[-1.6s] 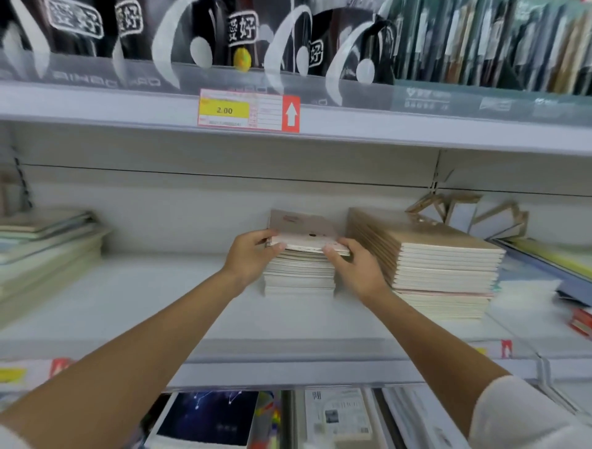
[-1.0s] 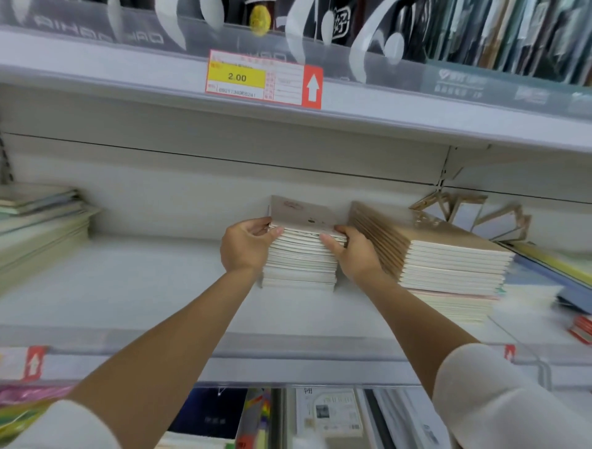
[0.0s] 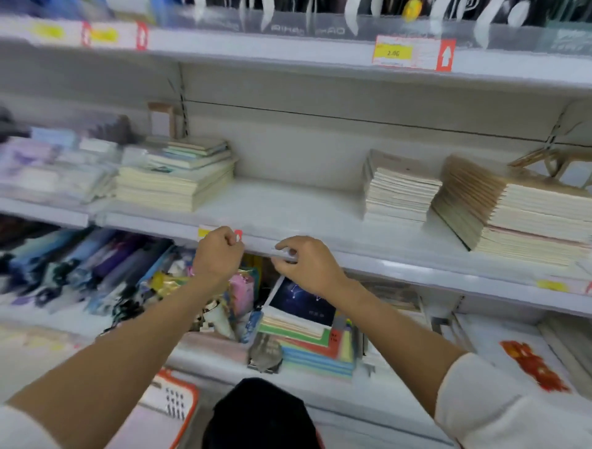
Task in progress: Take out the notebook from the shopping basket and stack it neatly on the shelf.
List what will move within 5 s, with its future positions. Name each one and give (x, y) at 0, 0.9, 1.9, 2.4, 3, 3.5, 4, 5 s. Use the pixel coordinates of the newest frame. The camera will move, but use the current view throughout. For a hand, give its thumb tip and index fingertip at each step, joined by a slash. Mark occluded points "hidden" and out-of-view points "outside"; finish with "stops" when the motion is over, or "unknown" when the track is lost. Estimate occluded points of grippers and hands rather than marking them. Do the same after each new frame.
small cream notebook: hidden outside outside outside (224, 275) (417, 180) (408, 165) (397, 164)
left hand: (236, 245)/(232, 250) outside outside outside (204, 303)/(198, 271) (391, 203)/(379, 177) (388, 171)/(378, 166) (328, 192)/(325, 194)
right hand: (273, 260)/(275, 251) outside outside outside/(83, 433) (255, 276)/(262, 252) (439, 189)/(452, 193) (425, 184)/(438, 177) (378, 190)/(378, 186)

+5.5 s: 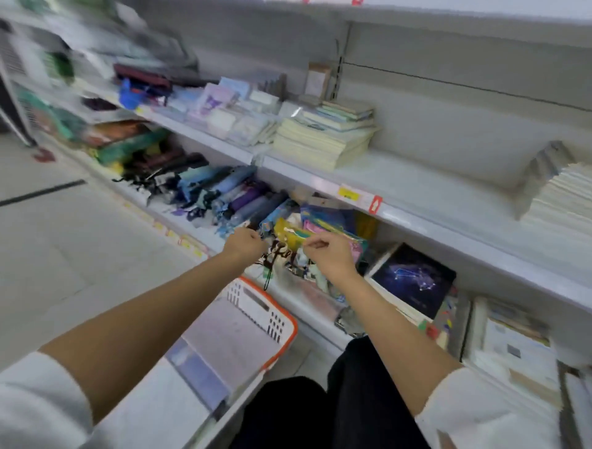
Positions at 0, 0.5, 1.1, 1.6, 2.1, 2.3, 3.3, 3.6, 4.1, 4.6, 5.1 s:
white notebook with crescent moon: (148, 407) (148, 407) (148, 407) (158, 393) (145, 405) (143, 400) (209, 369) (279, 317) (434, 216) (426, 203) (433, 199)
pink notebook: (227, 343) (227, 343) (227, 343) (227, 343) (210, 330) (211, 326) (184, 306) (273, 247) (445, 178) (433, 181) (439, 177)
left hand: (261, 248)/(255, 251) (143, 375)/(137, 378) (136, 436)/(119, 447) (147, 420)/(148, 414) (115, 430)/(112, 420) (108, 404)/(120, 403) (166, 316)/(178, 305) (253, 251)/(260, 237) (405, 172)/(404, 155) (408, 174)/(408, 172) (402, 196)/(402, 182)
right hand: (304, 250)/(301, 247) (222, 344)/(221, 339) (214, 368)/(215, 349) (226, 382)/(226, 367) (215, 387)/(222, 358) (223, 357)/(220, 339) (238, 301)/(235, 311) (320, 264)/(319, 262) (487, 200)/(483, 206) (460, 193)/(478, 196) (449, 208)/(469, 195)

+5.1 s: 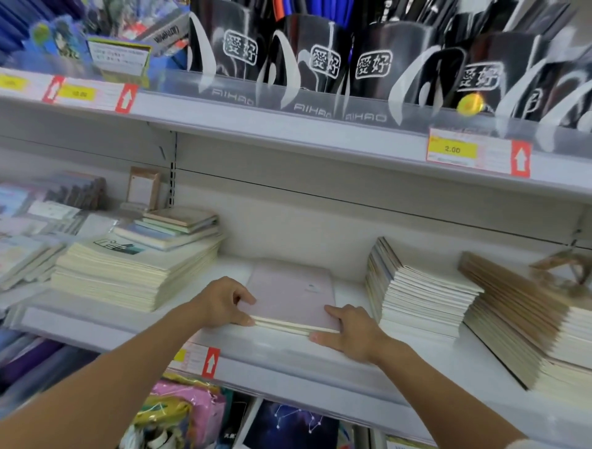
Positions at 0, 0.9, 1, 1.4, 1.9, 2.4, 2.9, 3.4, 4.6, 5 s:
left hand: (253, 326)/(252, 305) (255, 315)/(245, 298) (256, 315)/(244, 297) (213, 299)/(203, 300) outside unknown
right hand: (307, 336)/(325, 306) (307, 329)/(329, 305) (308, 330)/(330, 305) (267, 313)/(269, 291) outside outside outside outside outside outside/(177, 424)

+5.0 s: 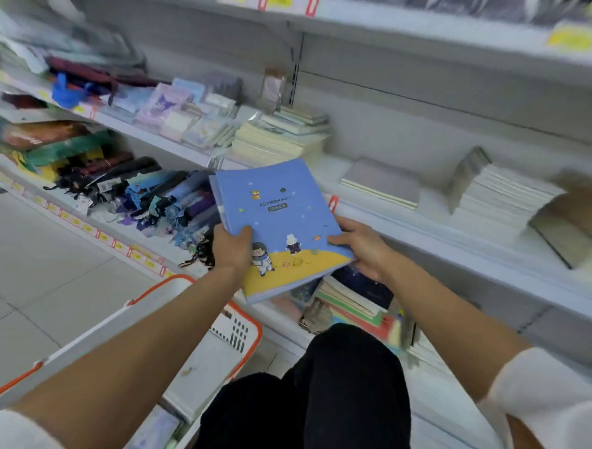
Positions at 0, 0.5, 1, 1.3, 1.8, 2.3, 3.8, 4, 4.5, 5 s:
blue and yellow astronaut notebook: (282, 227) (395, 186) (388, 183) (383, 182) (380, 180) (381, 181) hidden hidden hidden hidden
notebook with painted house cover: (153, 431) (153, 431) (153, 431) (153, 431) (153, 431) (153, 431) (153, 431) (153, 431) outside outside
white notebook with small orange drawings: (199, 372) (199, 372) (199, 372) (199, 372) (199, 372) (199, 372) (199, 372) (199, 372) (188, 357) (174, 358)
left hand: (246, 227)/(239, 226) (364, 186)/(361, 169) (356, 195)/(355, 177) (357, 189)/(352, 175) (357, 189)/(349, 172) (355, 190)/(349, 175) outside outside outside outside
right hand: (329, 242)/(322, 222) (423, 204)/(421, 197) (411, 196)/(412, 198) (410, 194)/(425, 192) (397, 197)/(410, 188) (391, 205)/(406, 187) (179, 390)/(182, 377) (176, 385)/(176, 371) (188, 405)/(180, 374) (147, 409)/(150, 395)

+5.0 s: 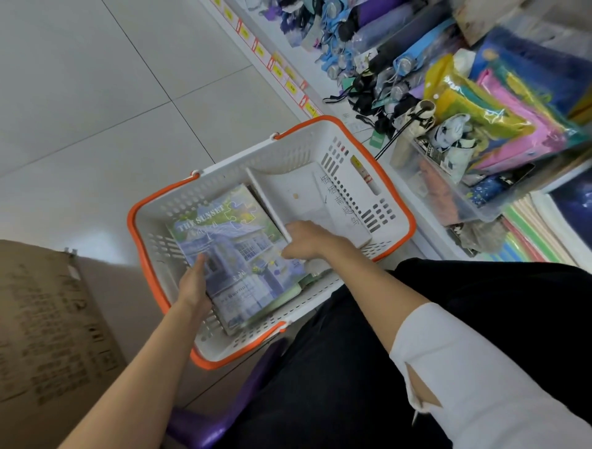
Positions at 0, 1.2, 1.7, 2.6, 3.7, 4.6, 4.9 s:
notebook with painted house cover: (238, 256) (311, 281) (589, 250) outside hidden hidden hidden
white notebook with small orange drawings: (305, 208) (300, 196) outside outside outside outside outside
left hand: (206, 254)/(215, 262) (267, 182)/(264, 189) outside outside outside outside (452, 124)/(439, 137)
right hand: (286, 257)/(287, 241) (341, 192)/(336, 183) outside outside outside outside (541, 142)/(527, 152)

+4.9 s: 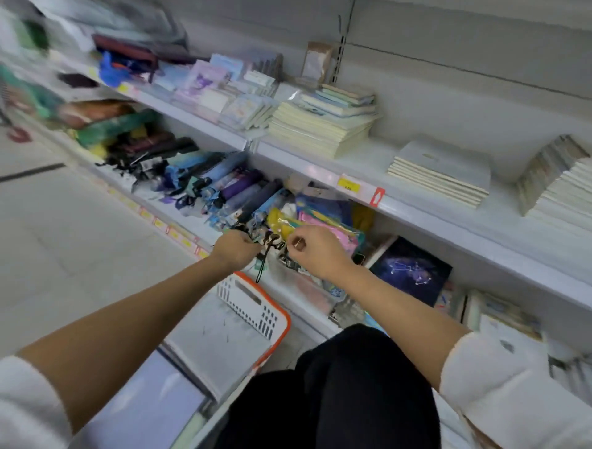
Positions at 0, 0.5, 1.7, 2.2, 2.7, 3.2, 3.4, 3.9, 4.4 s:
lavender cloud notebook: (148, 403) (148, 403) (136, 406) (114, 445) (104, 312) hidden hidden hidden hidden
white notebook with birds: (215, 344) (215, 344) (215, 338) (147, 389) (176, 354) (235, 252) (302, 210) (451, 160) (450, 165)
left hand: (257, 248)/(247, 257) (156, 341)/(146, 349) (113, 424)/(101, 435) (80, 393)/(107, 399) (125, 361)/(138, 355) (193, 247)/(197, 257) (273, 209)/(270, 208) (410, 156)/(407, 139) (424, 185)/(422, 165)
right hand: (294, 248)/(292, 254) (205, 349)/(207, 344) (211, 380)/(207, 356) outside/(127, 421) (191, 336)/(209, 332) (263, 255)/(269, 244) (343, 224)/(346, 218) (495, 168)/(496, 173) (470, 192)/(486, 184)

